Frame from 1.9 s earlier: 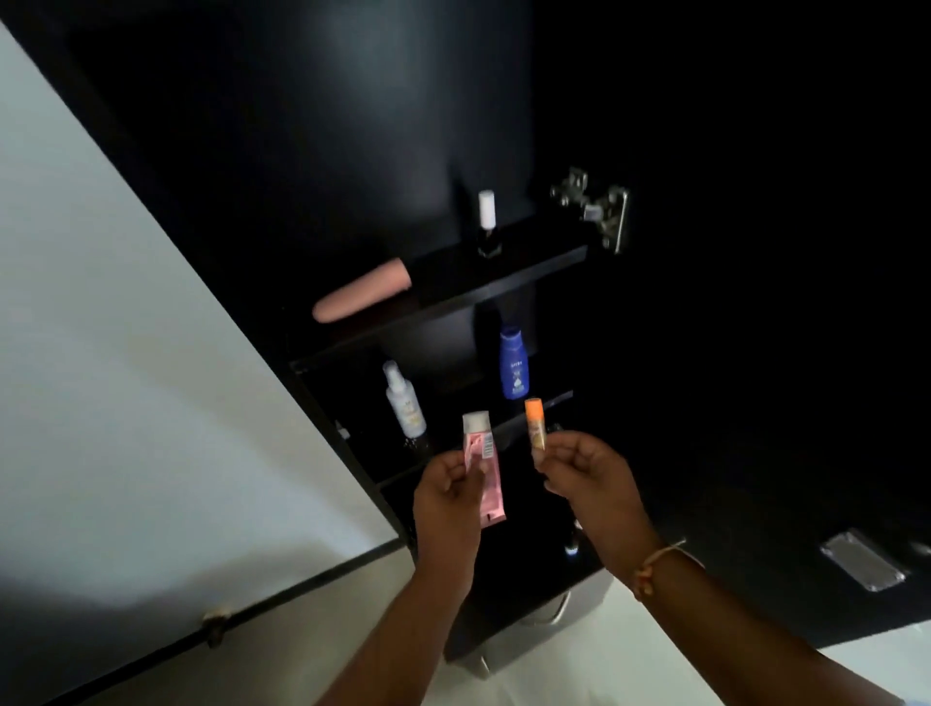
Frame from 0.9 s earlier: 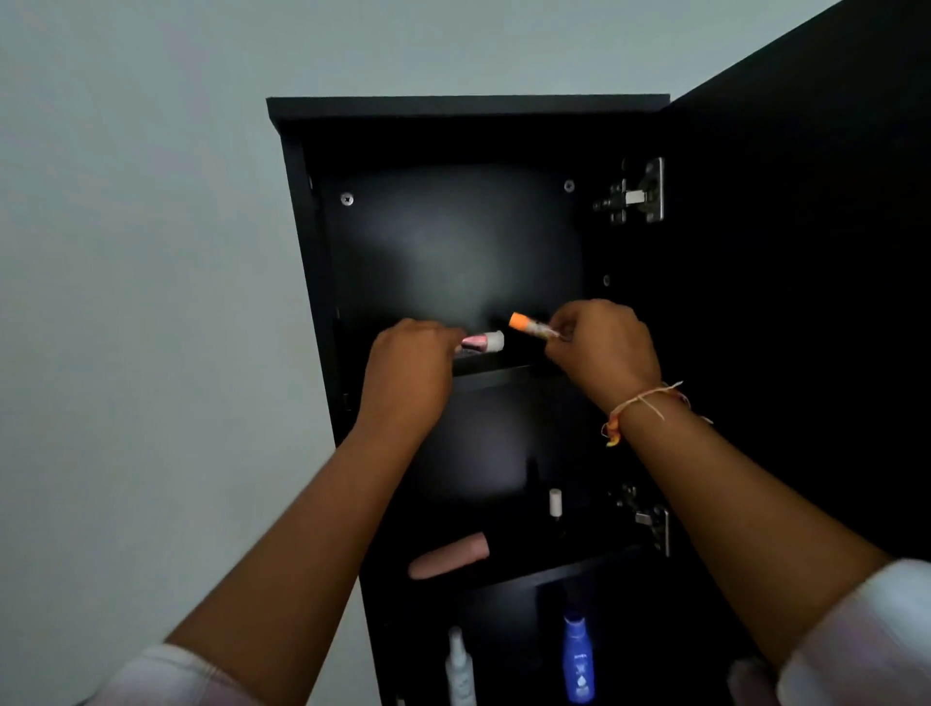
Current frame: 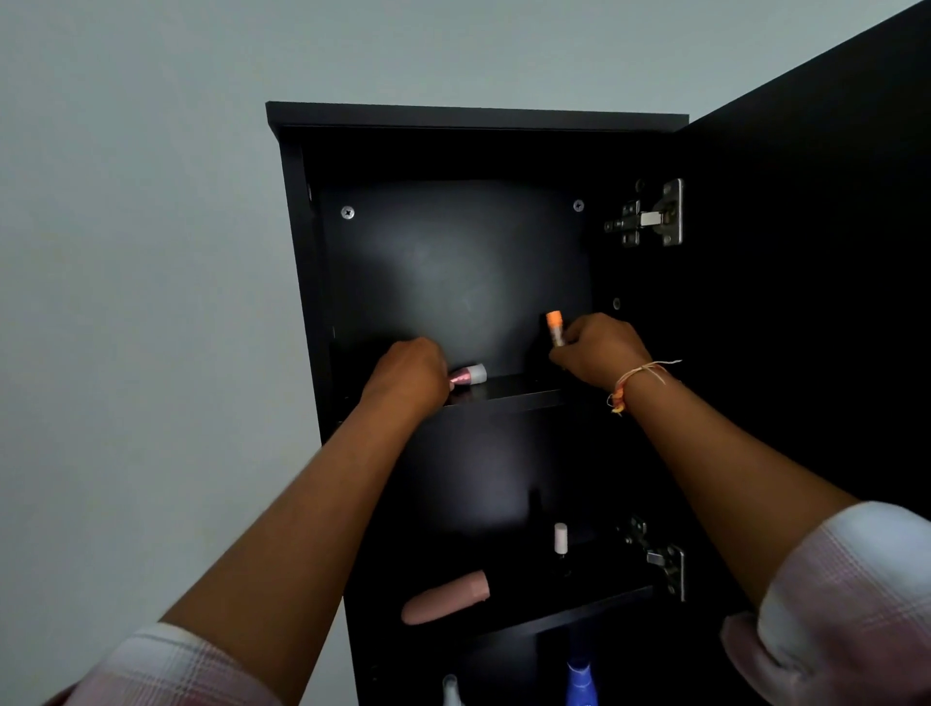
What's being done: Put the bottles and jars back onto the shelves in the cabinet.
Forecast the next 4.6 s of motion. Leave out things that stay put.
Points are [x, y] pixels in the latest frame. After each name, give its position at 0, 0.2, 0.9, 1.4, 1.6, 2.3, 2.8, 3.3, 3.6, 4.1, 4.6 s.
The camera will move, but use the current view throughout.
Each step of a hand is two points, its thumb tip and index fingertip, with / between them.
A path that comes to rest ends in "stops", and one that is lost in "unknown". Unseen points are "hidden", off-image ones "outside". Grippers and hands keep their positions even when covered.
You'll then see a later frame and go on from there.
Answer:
pink squeeze tube with white cap: [458, 378] [462, 377] [465, 377] [464, 377] [464, 377] [464, 376] [439, 389] stops
slim stick with orange cap: [557, 332] [564, 335] [564, 336] [569, 332] [570, 332] [578, 332] [577, 340] stops
left hand: [447, 384]/[442, 383] [470, 379]/[446, 379] [473, 377]/[447, 376] [470, 377]/[445, 377] [472, 377]/[445, 375] [475, 376]/[446, 371] [482, 366]/[450, 345] [517, 390]/[488, 362] [568, 607]/[565, 602] outside outside
right hand: [553, 354]/[562, 351] [552, 358]/[574, 356] [546, 364]/[573, 358] [537, 348]/[570, 355] [543, 354]/[576, 355] [552, 355]/[579, 354] [548, 353]/[590, 345] [557, 361]/[593, 341] [583, 551]/[585, 551] outside outside

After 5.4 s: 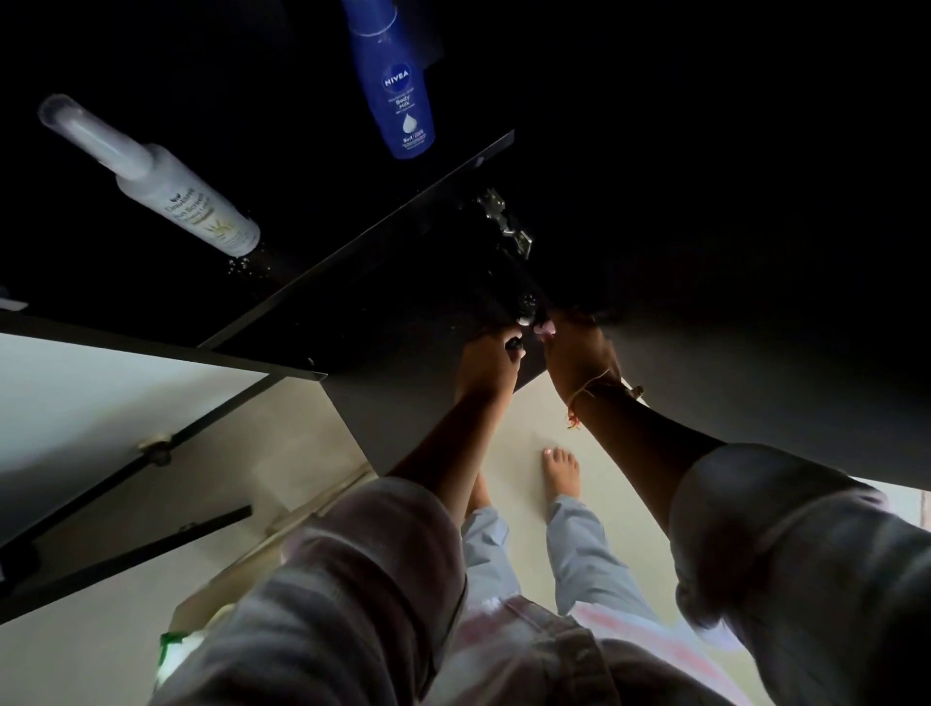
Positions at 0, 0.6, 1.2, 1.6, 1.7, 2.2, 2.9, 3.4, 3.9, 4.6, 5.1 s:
tiny black-capped bottle with blue-white label: [514, 345] [424, 324] [258, 197] [291, 151] [295, 159] [299, 177] hidden hidden [309, 179] stops
short pink tube with pink cap: [545, 329] [534, 317] [385, 201] [468, 163] [477, 152] [458, 141] hidden outside outside stops
small glass bottle with pale label: [525, 309] [525, 309] [525, 309] [525, 309] [525, 309] [525, 309] [525, 309] [525, 309] [525, 309] [526, 316] [484, 302]
left hand: [522, 346]/[519, 329] [444, 322]/[433, 316] [280, 203]/[260, 175] [306, 149]/[283, 129] [310, 157]/[287, 137] [323, 177]/[270, 139] outside outside [422, 248]/[416, 227] [489, 349]/[479, 335] [475, 353]/[465, 339]
right hand: [549, 334]/[542, 330] [533, 316]/[524, 316] [402, 201]/[406, 189] [468, 189]/[473, 164] [478, 179]/[487, 154] [457, 179]/[471, 140] unknown

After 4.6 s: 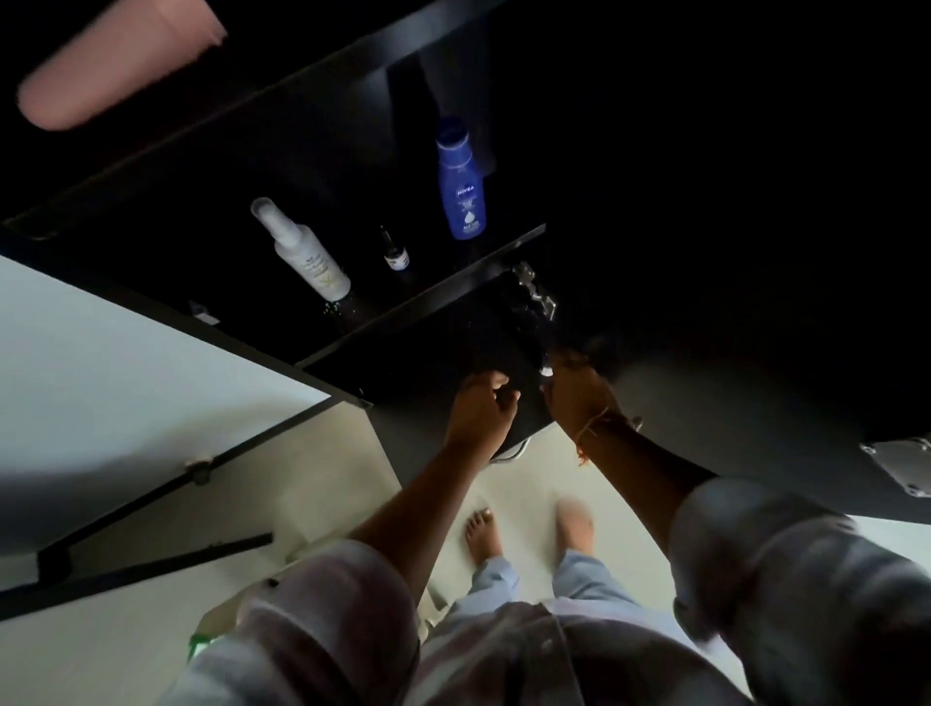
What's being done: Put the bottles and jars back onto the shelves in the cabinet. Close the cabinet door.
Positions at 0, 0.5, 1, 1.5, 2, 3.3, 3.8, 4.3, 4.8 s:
small glass bottle with pale label: [547, 365] [513, 349] [461, 323] [280, 305] [295, 302] [303, 304] stops
black cabinet door with mirror front: [756, 255] [756, 255] [756, 255] [756, 255] [756, 255] [756, 255] [756, 255] outside outside
left hand: [515, 388]/[507, 377] [503, 391]/[495, 379] [456, 353]/[437, 317] [304, 310]/[287, 299] [306, 306]/[293, 299] [396, 386]/[341, 336] [486, 517]/[396, 448] outside/[584, 646] outside
right hand: [544, 385]/[548, 345] [538, 363]/[537, 355] [462, 342]/[465, 307] [350, 316]/[352, 275] [374, 318]/[374, 292] [409, 359]/[442, 285] [524, 517]/[570, 413] outside outside

